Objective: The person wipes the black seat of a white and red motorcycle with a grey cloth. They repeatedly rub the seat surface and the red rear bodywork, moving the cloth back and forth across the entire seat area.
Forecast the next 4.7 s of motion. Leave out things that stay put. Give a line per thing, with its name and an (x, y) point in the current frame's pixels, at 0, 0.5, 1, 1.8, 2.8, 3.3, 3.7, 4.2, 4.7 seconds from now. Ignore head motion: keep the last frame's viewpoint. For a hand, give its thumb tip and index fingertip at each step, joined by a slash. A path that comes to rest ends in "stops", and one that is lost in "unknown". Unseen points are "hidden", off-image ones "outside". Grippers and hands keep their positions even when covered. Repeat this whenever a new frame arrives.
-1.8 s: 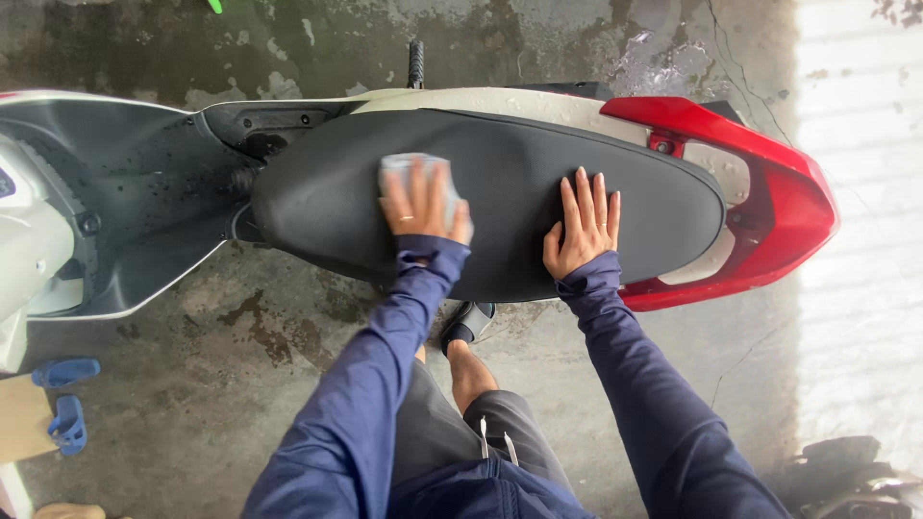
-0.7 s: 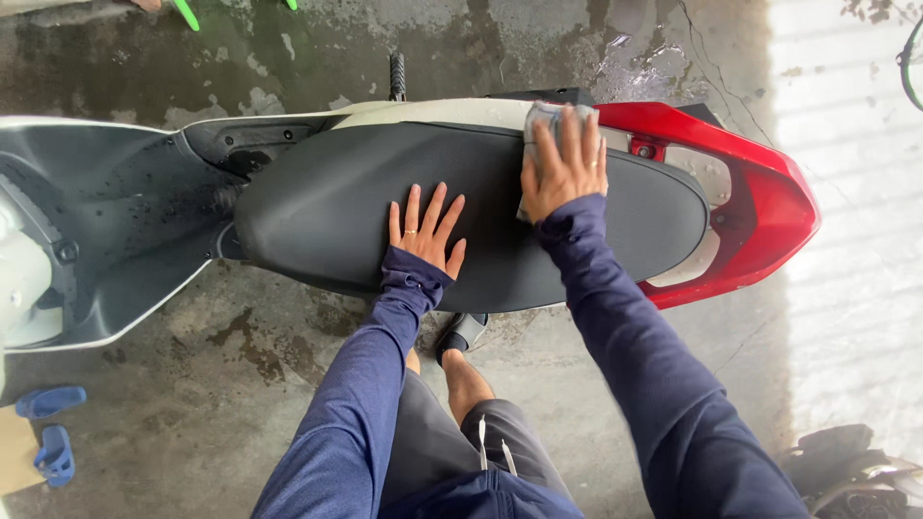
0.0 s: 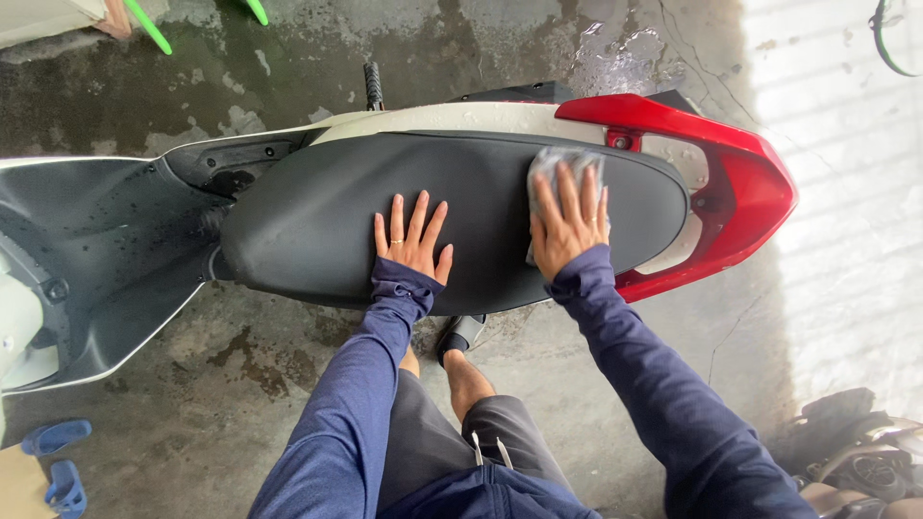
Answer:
grey cloth: (568, 196) (653, 201) (647, 243) (511, 226) (537, 153) (553, 200) (641, 181) (608, 251) (581, 226)
right hand: (534, 216)/(536, 176) (619, 209)/(642, 175) (620, 244)/(639, 215) (486, 250)/(474, 219) (509, 163)/(510, 127) (526, 222)/(524, 182) (609, 189)/(626, 153) (579, 270)/(586, 235) (538, 244)/(550, 205)

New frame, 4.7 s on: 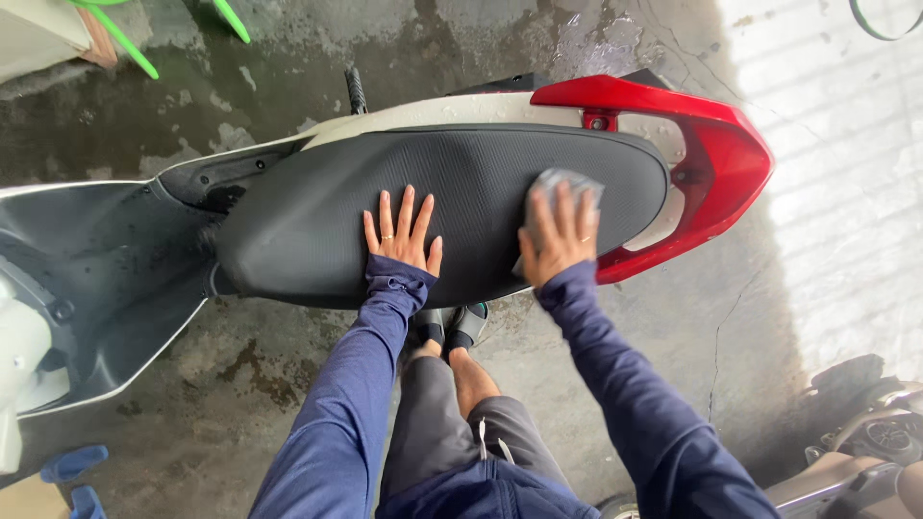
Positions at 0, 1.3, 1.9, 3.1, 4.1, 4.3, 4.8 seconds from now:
grey cloth: (561, 213) (688, 153) (650, 131) (530, 95) (670, 156) (692, 162) (658, 171)
left hand: (438, 238)/(432, 196) (587, 246)/(558, 220) (595, 246)/(570, 219) (612, 220)/(576, 221) (609, 217)/(572, 220) (613, 217)/(577, 219) (618, 219)/(584, 219)
right hand: (521, 233)/(530, 194) (683, 186)/(675, 152) (655, 166)/(631, 138) (543, 127)/(514, 119) (678, 190)/(648, 192) (712, 188)/(685, 200) (673, 202)/(644, 202)

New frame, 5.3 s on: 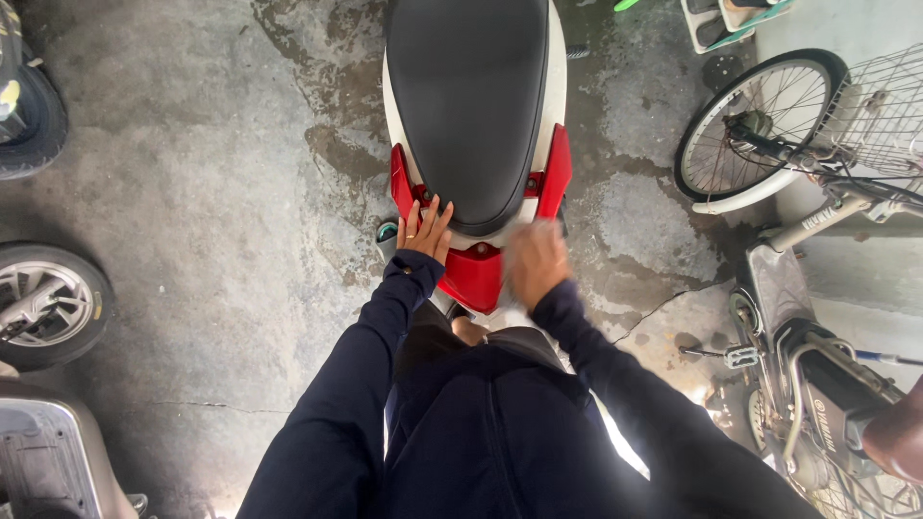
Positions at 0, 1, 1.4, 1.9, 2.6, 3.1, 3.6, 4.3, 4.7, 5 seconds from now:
grey cloth: (531, 254) (551, 192) (559, 153) (553, 202) (501, 276) (491, 259) (490, 280) (534, 241) (551, 190) (555, 183)
right hand: (511, 257)/(508, 231) (522, 209)/(529, 187) (538, 167)/(546, 145) (529, 209)/(534, 176) (471, 299)/(468, 263) (463, 265)/(471, 237) (469, 300)/(462, 272) (522, 240)/(530, 209) (525, 206)/(531, 182) (528, 200)/(537, 181)

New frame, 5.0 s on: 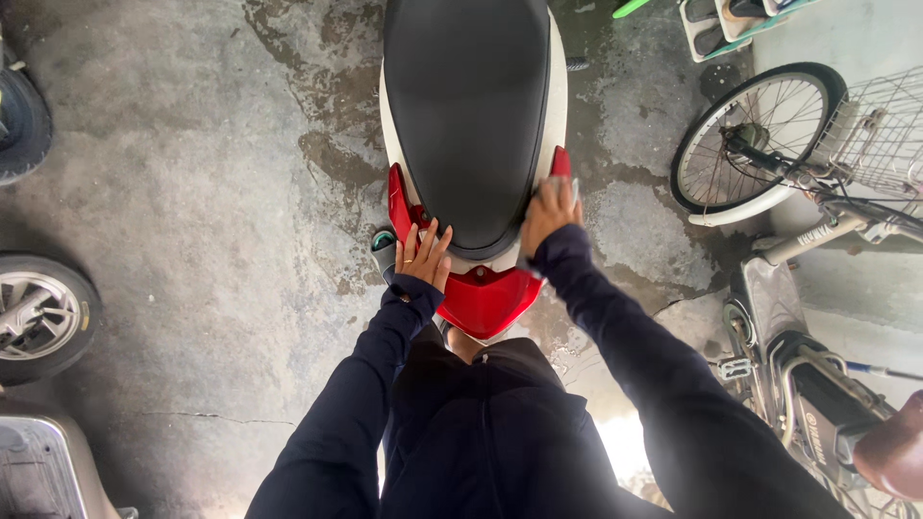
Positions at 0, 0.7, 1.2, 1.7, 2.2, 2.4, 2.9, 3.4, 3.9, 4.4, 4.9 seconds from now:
grey cloth: (554, 205) (529, 279) (501, 285) (486, 282) (467, 288) (463, 282) (466, 299) (419, 249) (413, 234) (400, 199) (405, 198)
left hand: (447, 258)/(451, 228) (445, 254)/(449, 225) (448, 252)/(450, 223) (526, 308)/(514, 265) (493, 306)/(481, 267) (492, 292)/(479, 256) (497, 321)/(490, 284) (459, 256)/(435, 233) (443, 262)/(431, 218) (427, 226)/(414, 185) (427, 220)/(414, 181)
right hand: (527, 221)/(535, 202) (499, 290)/(508, 259) (470, 297)/(471, 267) (527, 252)/(546, 225) (518, 259)/(541, 222) (518, 259)/(541, 221) (520, 262)/(541, 224) (523, 260)/(543, 222) stops

